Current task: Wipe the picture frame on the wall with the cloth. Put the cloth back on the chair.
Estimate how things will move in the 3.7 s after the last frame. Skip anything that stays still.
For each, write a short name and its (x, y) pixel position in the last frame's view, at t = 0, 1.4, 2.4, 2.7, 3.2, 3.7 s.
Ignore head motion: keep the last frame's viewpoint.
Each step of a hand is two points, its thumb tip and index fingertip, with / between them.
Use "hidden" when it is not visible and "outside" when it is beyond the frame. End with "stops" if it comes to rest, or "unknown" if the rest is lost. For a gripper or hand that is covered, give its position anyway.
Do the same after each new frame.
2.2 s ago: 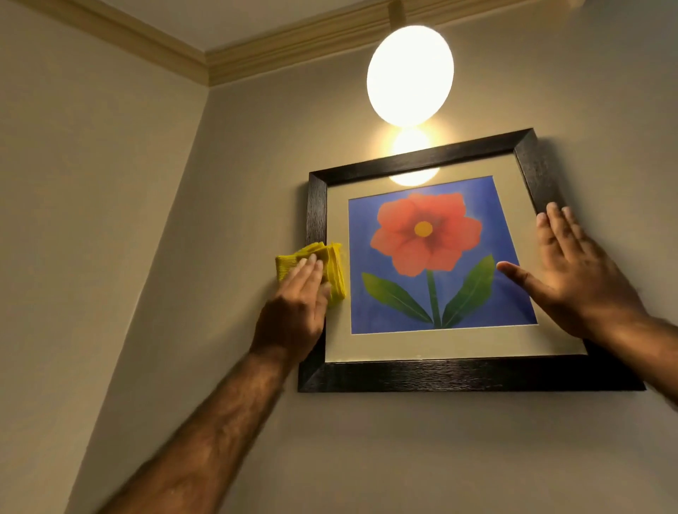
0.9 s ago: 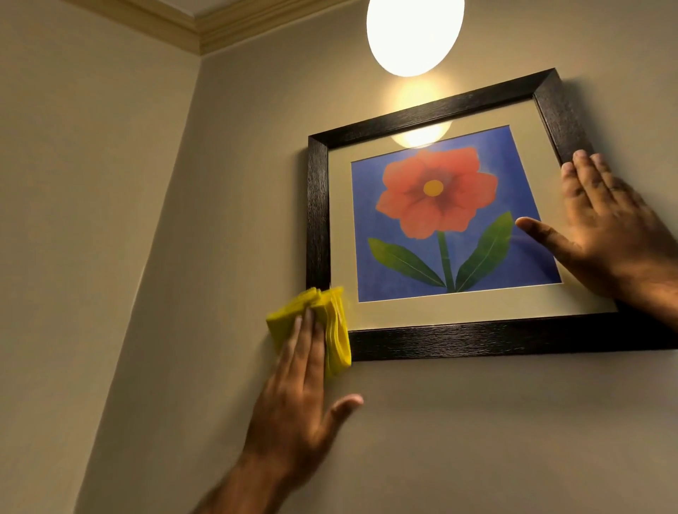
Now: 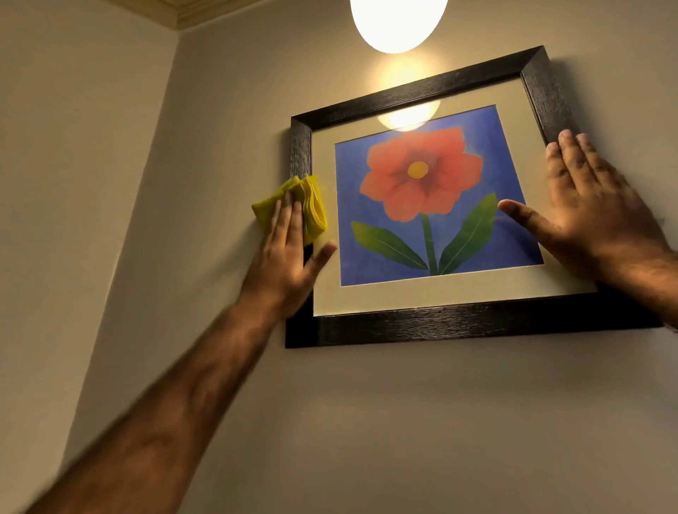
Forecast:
folded yellow cloth: (293, 208) (293, 265) outside outside hidden hidden
left hand: (331, 252)/(294, 209) (288, 255)/(267, 246) outside outside unknown
right hand: (509, 201)/(564, 142) (514, 203)/(564, 150) outside outside unknown

